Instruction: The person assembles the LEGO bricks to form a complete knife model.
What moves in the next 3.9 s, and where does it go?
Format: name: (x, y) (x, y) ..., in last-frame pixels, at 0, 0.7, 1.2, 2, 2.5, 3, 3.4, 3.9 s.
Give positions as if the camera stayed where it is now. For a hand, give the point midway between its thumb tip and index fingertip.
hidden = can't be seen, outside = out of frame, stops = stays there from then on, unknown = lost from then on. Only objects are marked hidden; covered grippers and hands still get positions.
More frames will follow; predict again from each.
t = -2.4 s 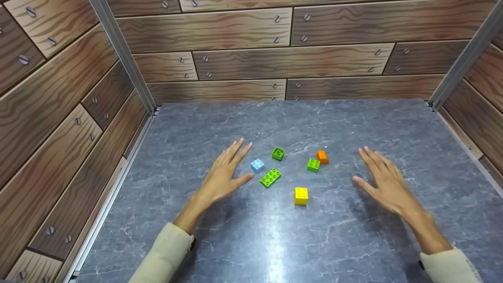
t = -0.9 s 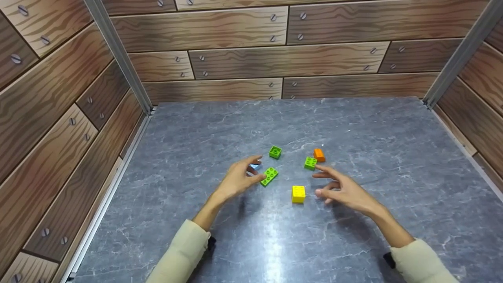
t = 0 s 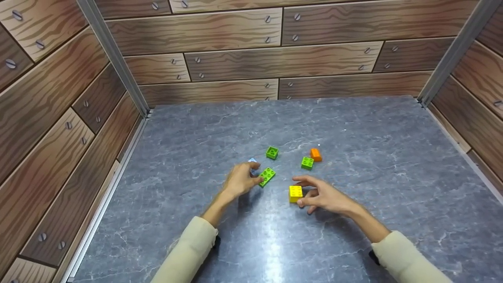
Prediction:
long lime green 2x4 LEGO brick: (266, 176) (266, 175) (267, 176) (271, 175) (279, 173) (288, 176) (293, 181) (295, 187)
left hand: (269, 174) (271, 183) (272, 184) (275, 181) (285, 178) (294, 182) (298, 185) (301, 190)

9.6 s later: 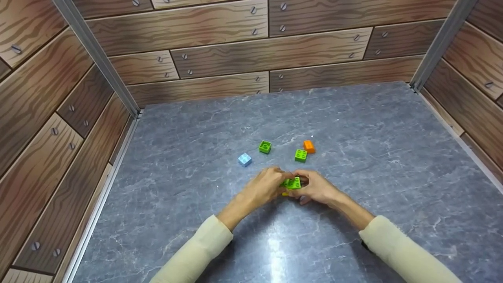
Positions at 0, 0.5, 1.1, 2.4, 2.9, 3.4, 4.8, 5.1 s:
left hand: (299, 187) (299, 188) (296, 186) (283, 168) (270, 161) (260, 156) (254, 162) (253, 163)

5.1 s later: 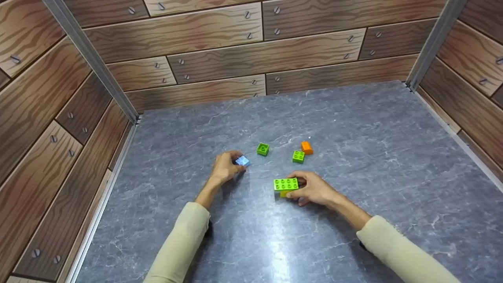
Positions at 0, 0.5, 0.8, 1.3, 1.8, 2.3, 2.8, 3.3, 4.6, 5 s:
light blue 2x2 LEGO brick: (243, 161) (244, 162) (250, 161) (263, 163) (275, 170) (281, 176) (285, 180) stops
left hand: (251, 165) (252, 166) (258, 165) (271, 167) (284, 174) (291, 180) (293, 183) stops

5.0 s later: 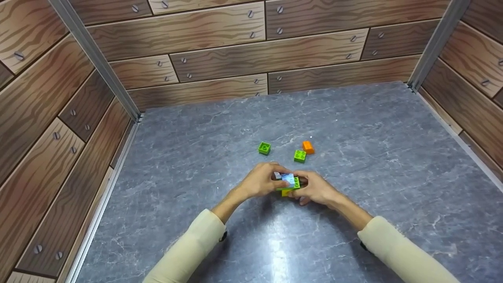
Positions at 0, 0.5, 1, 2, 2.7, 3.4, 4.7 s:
left hand: (297, 182) (296, 182) (296, 182) (297, 183) (295, 184) (286, 164) (272, 152)

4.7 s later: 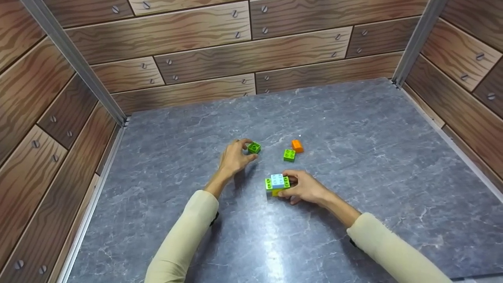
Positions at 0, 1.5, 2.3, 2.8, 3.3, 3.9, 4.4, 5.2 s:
small green 2x2 LEGO brick: (254, 149) (254, 149) (252, 149) (250, 149) (249, 150) (260, 157) (262, 158) (269, 166)
left hand: (262, 152) (266, 152) (263, 151) (264, 151) (264, 154) (273, 162) (273, 164) (278, 171)

